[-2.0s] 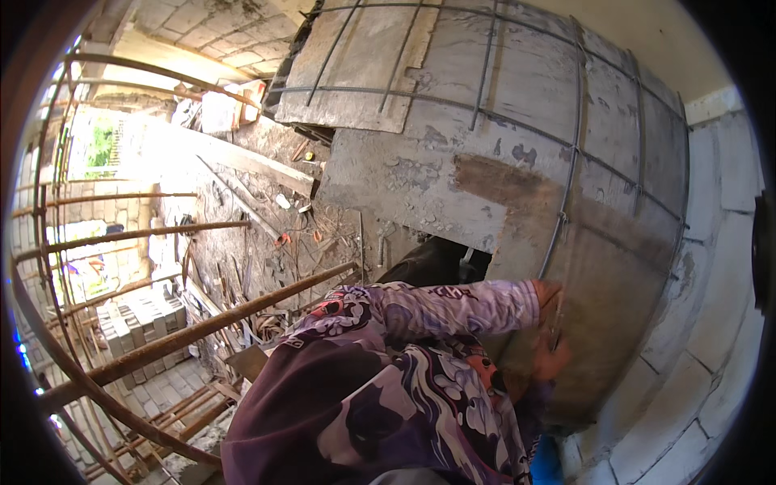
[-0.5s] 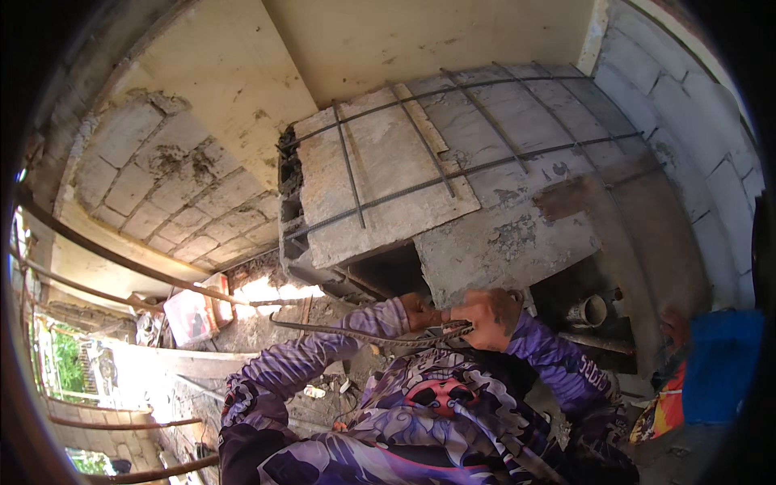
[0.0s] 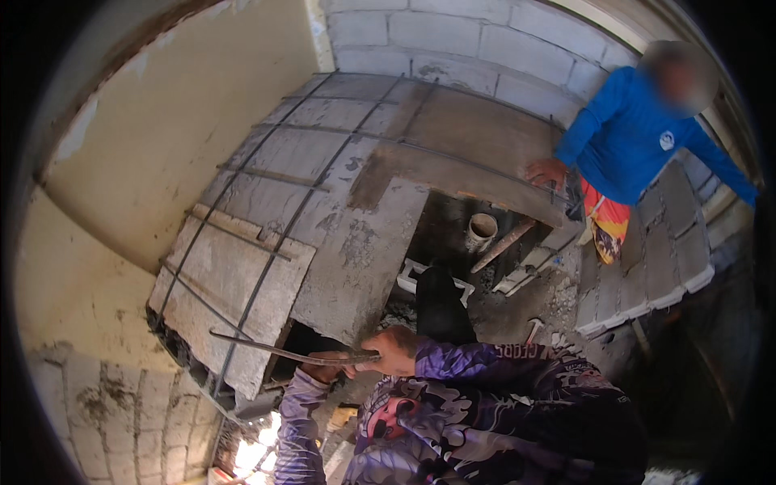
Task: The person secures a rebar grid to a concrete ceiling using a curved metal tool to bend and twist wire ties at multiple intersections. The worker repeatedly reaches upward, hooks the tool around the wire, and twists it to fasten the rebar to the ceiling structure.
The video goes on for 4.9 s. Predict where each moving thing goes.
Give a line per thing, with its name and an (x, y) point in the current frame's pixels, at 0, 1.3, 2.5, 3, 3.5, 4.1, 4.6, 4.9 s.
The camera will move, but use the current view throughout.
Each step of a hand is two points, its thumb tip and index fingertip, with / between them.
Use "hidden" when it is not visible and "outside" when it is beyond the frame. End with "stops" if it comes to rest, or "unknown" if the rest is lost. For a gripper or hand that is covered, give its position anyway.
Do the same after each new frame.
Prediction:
hooked rebar tying tool with loop handle: (303, 356) (493, 179) (407, 118) (374, 84) (295, 103) (310, 114) (331, 143) (321, 146)
thin tie wire: hidden (262, 231) (303, 206) (315, 211) (314, 213) (315, 207) (312, 193) (308, 193)
left hand: (346, 361)/(350, 372) (270, 226)/(270, 227) (307, 222)/(309, 220) (309, 221)/(312, 215) (306, 224)/(310, 214) (314, 222)/(314, 213) (310, 204)/(307, 199) (308, 199)/(306, 203)
right hand: (358, 369)/(371, 355) (470, 136)/(479, 134) (398, 69)/(398, 81) (356, 70)/(362, 85) (269, 107)/(292, 106) (285, 132)/(312, 116) (339, 180)/(346, 145) (346, 182)/(346, 145)

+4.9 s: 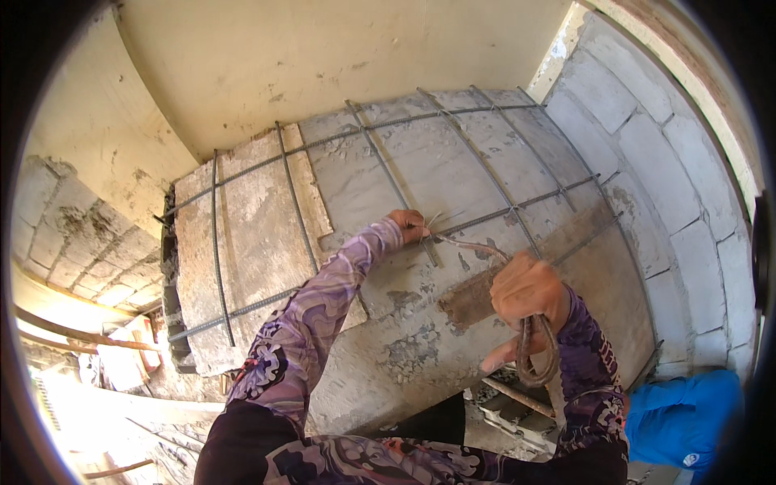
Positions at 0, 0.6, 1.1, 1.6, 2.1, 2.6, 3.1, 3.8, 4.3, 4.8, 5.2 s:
hooked rebar tying tool with loop handle: (513, 276) (504, 195) (524, 188) (465, 141) (366, 143) (342, 67) (514, 180) (451, 348) (450, 165) (473, 132) (511, 158)
left hand: (427, 234)/(421, 233) (429, 228)/(422, 232) (427, 229)/(423, 231) (425, 235)/(424, 231) (403, 226)/(400, 205) (428, 249)/(428, 227) (428, 242)/(431, 232) (428, 225)/(425, 229) (422, 232)/(423, 224) (425, 239)/(436, 226) (427, 240)/(441, 230)
right hand: (498, 366)/(539, 313) (496, 158)/(517, 187) (563, 106)/(555, 138) (501, 90)/(486, 94) (318, 80)/(329, 65) (343, 82)/(349, 46) (541, 112)/(568, 125) (405, 438)/(411, 422) (450, 108)/(445, 125) (468, 107)/(491, 79) (522, 160)/(556, 125)

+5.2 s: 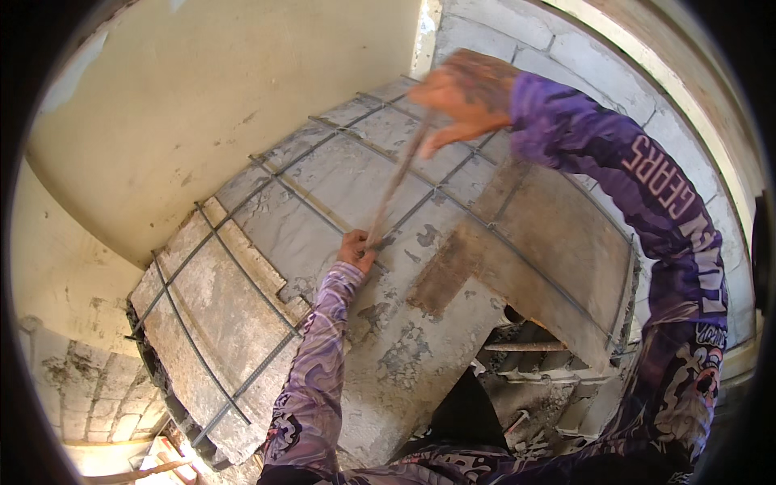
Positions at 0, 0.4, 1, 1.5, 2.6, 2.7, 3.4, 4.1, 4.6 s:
hooked rebar tying tool with loop handle: (409, 158) (463, 197) (464, 265) hidden (645, 381) (648, 361) (642, 282) (544, 265) (504, 313)
thin tie wire: hidden hidden hidden hidden hidden hidden (590, 255) outside hidden
left hand: (372, 254)/(380, 239) (373, 247)/(377, 243) (355, 242)/(356, 232) (411, 237)/(419, 216) (515, 332)/(520, 325) (541, 310)/(542, 303) (577, 262)/(577, 251) outside outside
right hand: (418, 157)/(438, 110) (502, 191)/(526, 178) (499, 280)/(512, 267) (531, 312)/(537, 307) (587, 406)/(576, 418) (593, 395)/(583, 405) (606, 338)/(602, 345) (555, 363)/(560, 361) (520, 401)/(531, 399)

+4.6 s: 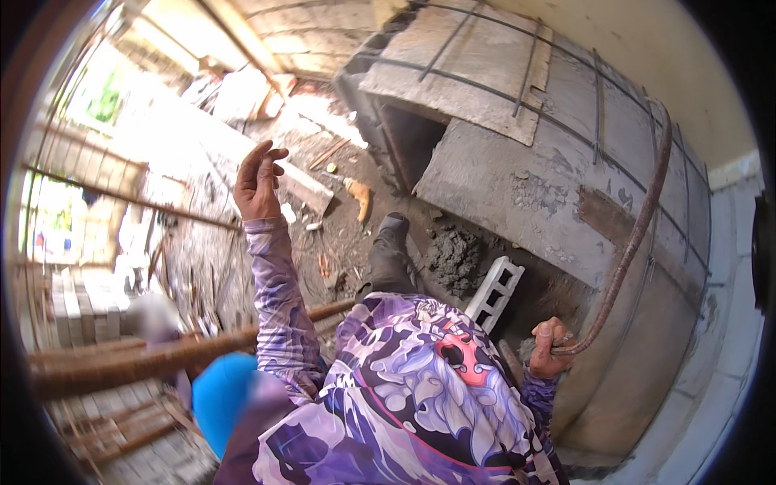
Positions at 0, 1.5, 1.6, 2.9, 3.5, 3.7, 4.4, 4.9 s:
hooked rebar tying tool with loop handle: (633, 249) (590, 294) (588, 289) (533, 287) (526, 388) (526, 429) outside outside
thin tie wire: hidden hidden hidden hidden (448, 197) (504, 256) (517, 399) (533, 411)
left hand: (270, 155)/(270, 140) (447, 76)/(445, 82) (450, 77)/(446, 82) (364, 162)/(416, 154) (396, 285)/(436, 284) (409, 331)/(444, 336) (405, 440)/(430, 451) (414, 449)/(438, 466)
right hand: (544, 324)/(543, 341) (454, 285)/(439, 294) (452, 278)/(440, 286) (438, 214)/(413, 196) (459, 373)/(446, 308) (460, 414)/(455, 349) outside/(430, 463) outside/(439, 476)

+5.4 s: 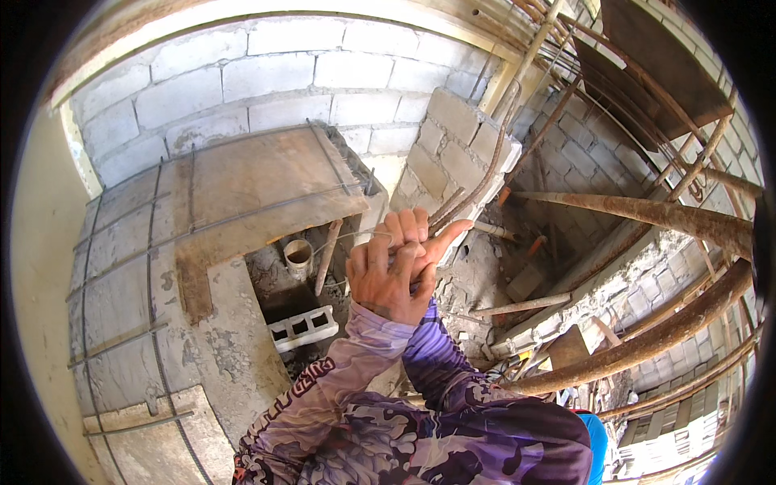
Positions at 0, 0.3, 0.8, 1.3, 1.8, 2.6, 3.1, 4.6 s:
hooked rebar tying tool with loop handle: (487, 179) (501, 183) (513, 187) (516, 195) (390, 185) (405, 200) (442, 195) (479, 187)
thin tie wire: (354, 239) (363, 240) (371, 241) (384, 246) hidden hidden (362, 250) (319, 239)
left hand: (423, 270)/(417, 251) (428, 273)/(421, 254) (437, 269)/(424, 256) (447, 266)/(436, 254) (316, 223)/(317, 220) (284, 226)/(283, 225) (423, 283)/(419, 263) (388, 261)/(381, 247)
right hand: (470, 229)/(426, 242) (475, 232)/(428, 244) (476, 230)/(434, 247) (483, 232)/(441, 246) (351, 242)/(354, 250) (377, 256)/(363, 280) (453, 215)/(420, 242) (459, 227)/(427, 245)

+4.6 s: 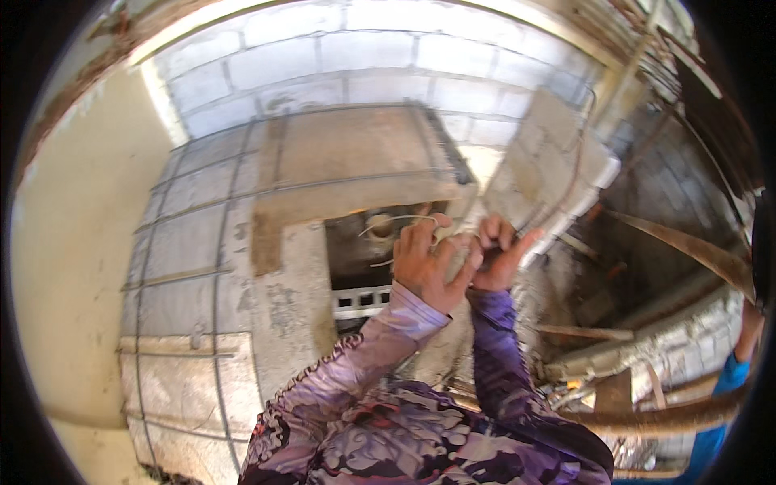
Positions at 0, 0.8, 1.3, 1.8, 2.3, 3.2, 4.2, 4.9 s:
hooked rebar tying tool with loop handle: (566, 196) (499, 326) (504, 317) (511, 266) (405, 206) (217, 300) (230, 366) (312, 364)
thin tie wire: (394, 219) (322, 182) (306, 174) hidden hidden (167, 422) (290, 378) hidden
left hand: (460, 256)/(455, 239) (340, 177)/(332, 177) (338, 177)/(334, 176) (257, 147)/(253, 145) (148, 444)/(146, 441) (177, 421)/(173, 407) (261, 354)/(269, 353) (309, 364)/(324, 370)
right hand: (538, 235)/(503, 247) (475, 352)/(476, 362) (489, 341)/(482, 354) (496, 288)/(496, 307) (398, 247)/(403, 263) (262, 377)/(267, 378) (294, 327)/(281, 324) (354, 363)/(349, 351)

